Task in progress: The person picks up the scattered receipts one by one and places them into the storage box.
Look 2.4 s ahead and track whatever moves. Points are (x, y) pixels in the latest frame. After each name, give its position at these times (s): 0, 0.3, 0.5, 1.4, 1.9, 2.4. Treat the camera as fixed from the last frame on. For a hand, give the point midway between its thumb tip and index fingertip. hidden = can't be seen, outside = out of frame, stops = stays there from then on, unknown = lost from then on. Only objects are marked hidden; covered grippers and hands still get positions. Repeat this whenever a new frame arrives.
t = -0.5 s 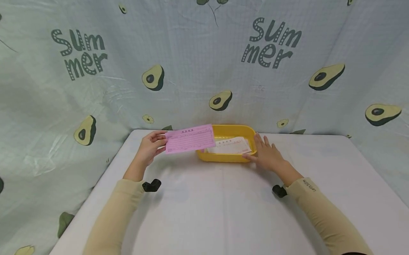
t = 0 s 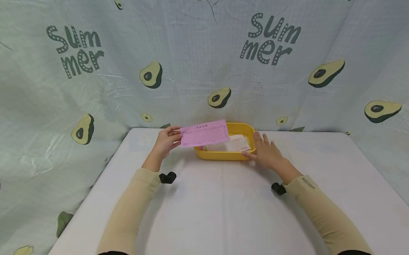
pink paper receipt: (204, 133) (214, 135) (218, 137) (226, 140) (225, 143) (223, 143)
left hand: (179, 131) (189, 132) (194, 132) (207, 130) (205, 130) unknown

